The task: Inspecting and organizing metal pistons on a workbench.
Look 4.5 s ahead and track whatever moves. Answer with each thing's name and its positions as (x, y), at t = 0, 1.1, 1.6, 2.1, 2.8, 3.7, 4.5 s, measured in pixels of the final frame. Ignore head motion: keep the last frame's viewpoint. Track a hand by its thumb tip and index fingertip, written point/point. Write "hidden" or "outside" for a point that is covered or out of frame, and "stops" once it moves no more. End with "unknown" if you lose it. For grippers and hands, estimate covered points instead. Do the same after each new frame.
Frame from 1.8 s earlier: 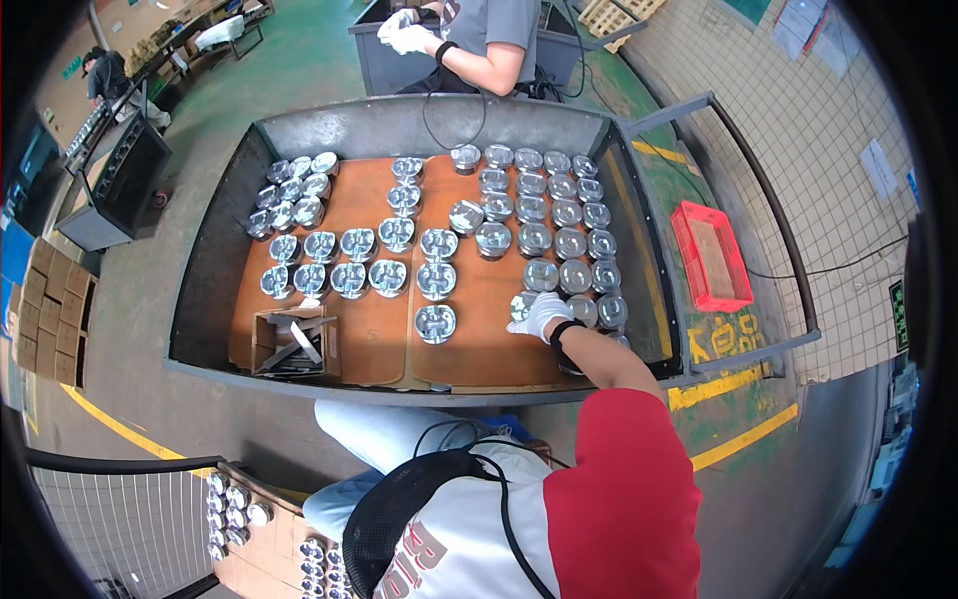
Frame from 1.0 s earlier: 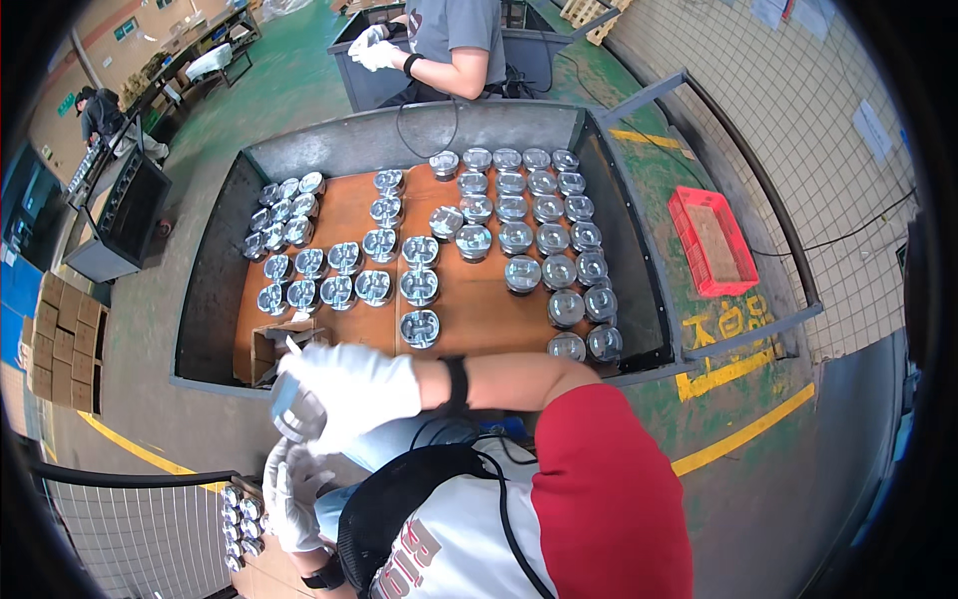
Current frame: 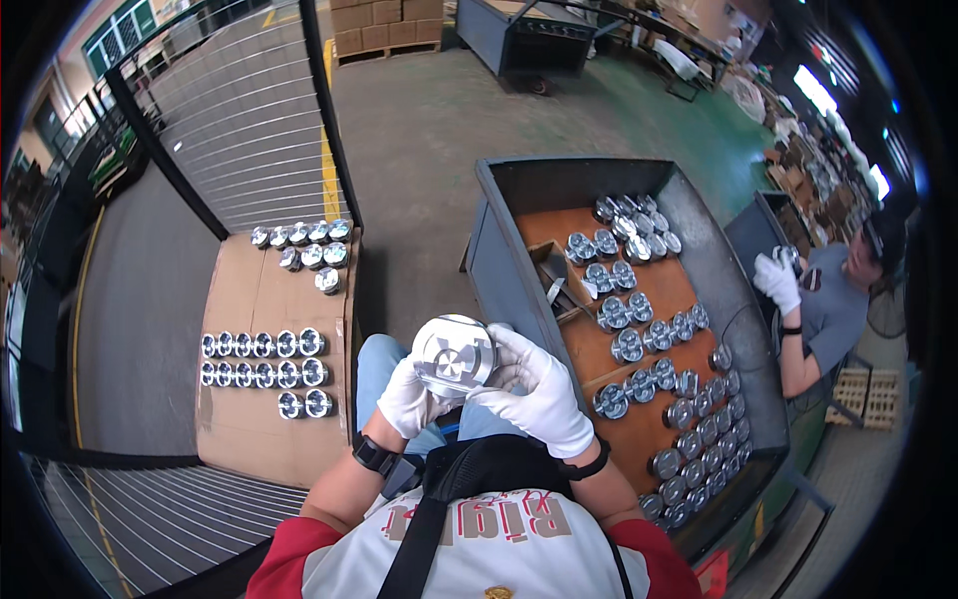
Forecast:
silver metal piston: (454, 356) (388, 319) (322, 303) (306, 283) stops
silver metal piston: hidden hidden hidden hidden hidden (627, 523) (669, 379)
left hand: (417, 342)/(456, 339) (442, 356)/(411, 303) (333, 311)/(321, 306) (315, 303)/(300, 282) (362, 382)/(362, 381) (309, 380)/(313, 374) (368, 348)/(371, 346)
right hand: (476, 392)/(489, 330) (424, 335)/(418, 317) (552, 312)/(566, 272) (539, 291)/(563, 265) (543, 323)/(559, 291) (615, 521)/(625, 527) (631, 392)/(645, 386)

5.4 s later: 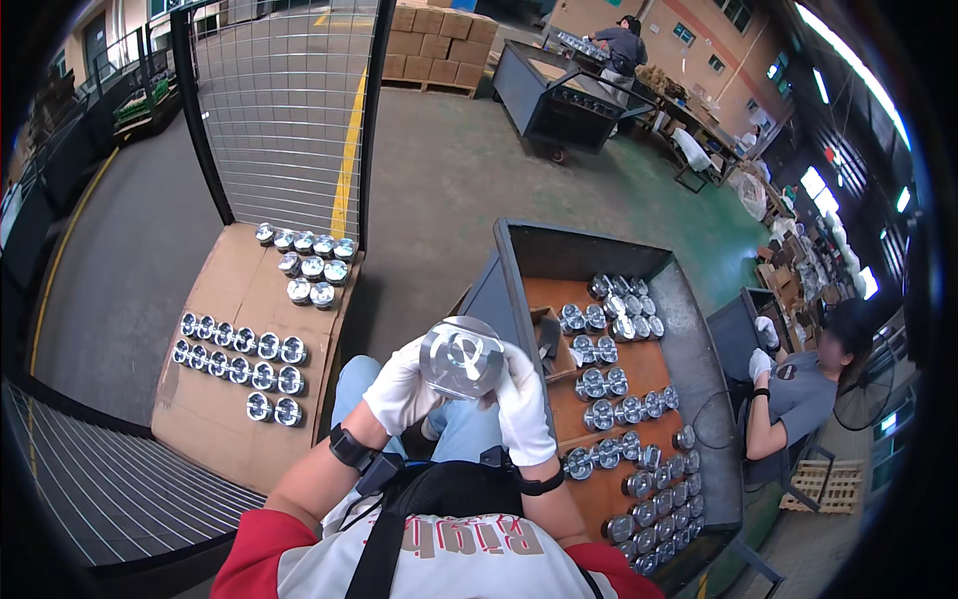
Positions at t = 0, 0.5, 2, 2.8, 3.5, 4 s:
silver metal piston: (461, 358) (461, 367) (407, 383) (411, 389) (411, 380) (419, 377)
left hand: (426, 341)/(452, 335) (437, 357)/(455, 357) (367, 341)/(412, 346) (362, 338)/(391, 332) (372, 341)/(404, 341) (361, 341)/(400, 328)
right hand: (496, 357)/(489, 345) (490, 370)/(479, 371) (429, 413)/(444, 357) (434, 407)/(443, 372) (420, 412)/(445, 352) (434, 403)/(450, 355)

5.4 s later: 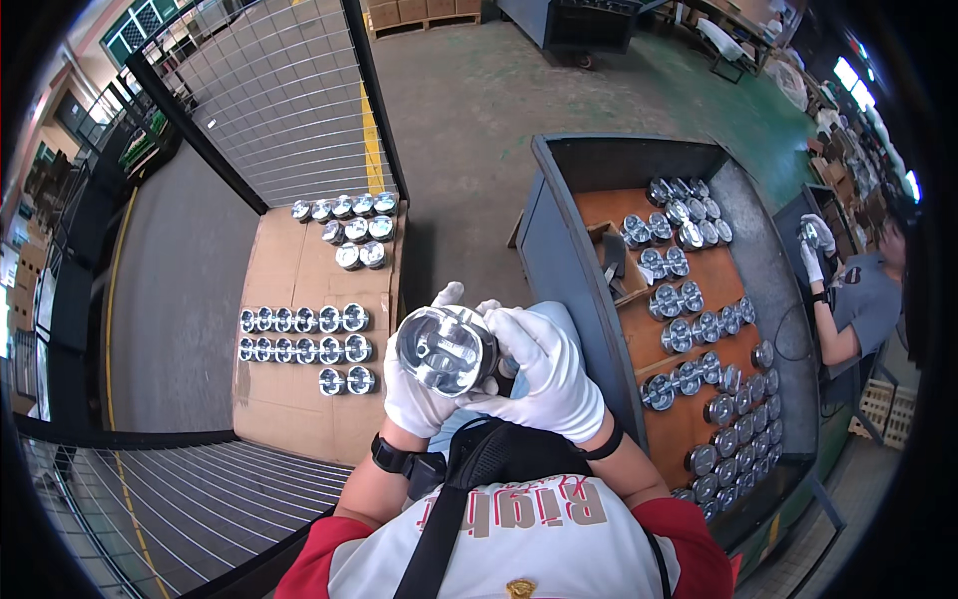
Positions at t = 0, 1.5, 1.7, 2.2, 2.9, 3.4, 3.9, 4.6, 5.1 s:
silver metal piston: (446, 350) (687, 426) (670, 427) stops
silver metal piston: (720, 409) (720, 409) (720, 409) (723, 407) (734, 401) (670, 306) (530, 305) (508, 349) (513, 355)
left hand: (398, 320)/(451, 289) (423, 351)/(428, 356) (416, 350)/(420, 355) (409, 337)/(415, 343) (438, 344)/(437, 344) (575, 355)/(596, 316) (490, 304)/(507, 302) (485, 320)/(512, 324) (484, 329)/(517, 334)
right hand: (472, 398)/(491, 314) (667, 425)/(681, 423) (649, 431)/(665, 424) (704, 403)/(723, 406) (749, 403)/(737, 386) (713, 289)/(659, 267) (579, 295)/(534, 306) (531, 345)/(522, 339) (535, 347)/(527, 332)

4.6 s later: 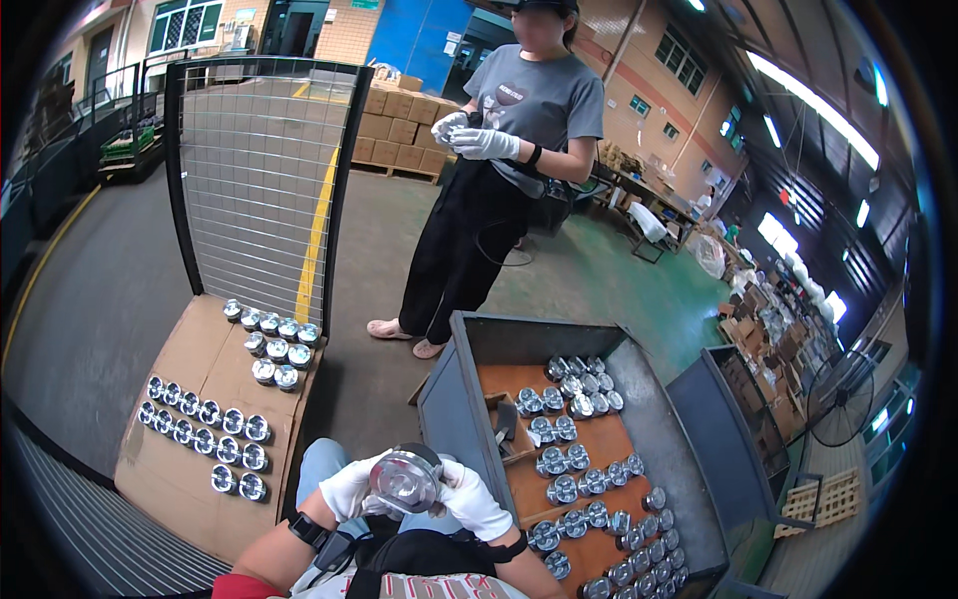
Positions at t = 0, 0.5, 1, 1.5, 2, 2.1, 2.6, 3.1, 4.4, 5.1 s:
silver metal piston: (406, 479) (408, 484) (392, 473) (401, 475) (400, 473) (401, 472) (408, 474) (397, 473) (364, 477) (368, 477)
left hand: (388, 454)/(410, 462) (386, 461)/(413, 470) (369, 457)/(395, 461) (375, 468)/(402, 475) (379, 464)/(403, 469) (380, 465)/(403, 470) (384, 468)/(411, 473) (376, 455)/(409, 467) (347, 464)/(379, 460) (350, 466)/(380, 466)
right hand: (426, 479)/(418, 473) (429, 480)/(423, 468) (421, 464)/(412, 455) (429, 471)/(416, 463) (428, 474)/(416, 463) (428, 474)/(416, 463) (436, 471)/(424, 463) (426, 458)/(419, 451) (390, 466)/(387, 463) (391, 465)/(388, 464)

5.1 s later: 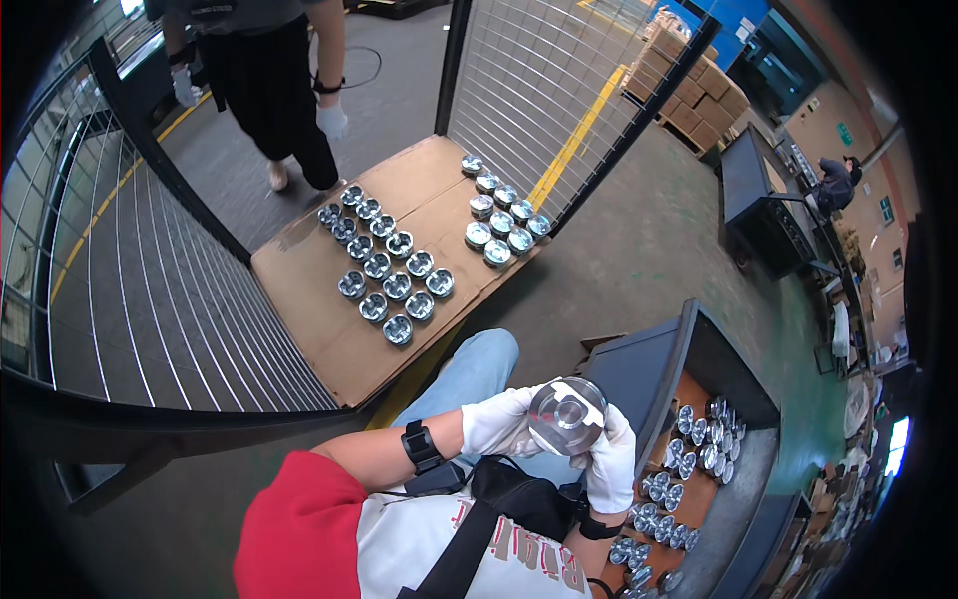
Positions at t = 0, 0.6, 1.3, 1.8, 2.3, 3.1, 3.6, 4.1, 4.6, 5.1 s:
silver metal piston: (567, 416) (578, 408) (621, 404) (586, 411) (584, 418) (587, 405) (591, 407) (573, 411) (577, 406) (584, 405)
left hand: (549, 390)/(571, 405) (567, 386)/(586, 403) (597, 381)/(607, 419) (592, 359)/(623, 404) (584, 362)/(615, 387) (576, 338)/(606, 355) (593, 388)/(602, 346) (580, 352)/(606, 369) stops
right hand: (588, 415)/(580, 409) (601, 414)/(595, 401) (636, 419)/(628, 404) (606, 436)/(622, 418) (572, 459)/(644, 414) (574, 444)/(642, 401) (582, 440)/(622, 413) (571, 444)/(616, 416) (564, 435)/(632, 397) (572, 435)/(639, 395)

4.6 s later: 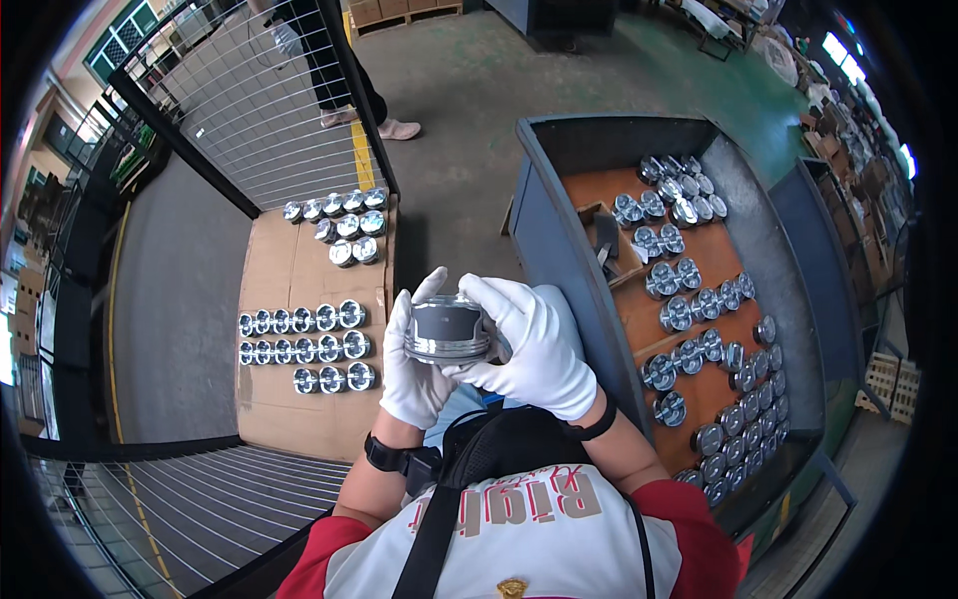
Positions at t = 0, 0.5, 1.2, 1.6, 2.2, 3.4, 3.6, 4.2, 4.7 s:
silver metal piston: (446, 332) (449, 327) (451, 329) (444, 336) (418, 353) (425, 353) (429, 352) (434, 344) (469, 330)
left hand: (395, 296)/(444, 274) (391, 291)/(442, 276) (390, 312)/(409, 267) (389, 294)/(457, 281) (368, 305)/(431, 280) (380, 302)/(433, 291) (381, 302)/(436, 291) (387, 303)/(444, 297) (417, 292)/(480, 302)
right hand: (461, 365)/(468, 285) (473, 356)/(475, 276) (485, 344)/(480, 310) (474, 355)/(461, 328) (452, 397)/(455, 292) (455, 393)/(453, 292) (456, 392)/(449, 293) (451, 402)/(447, 298) (474, 345)/(478, 282)

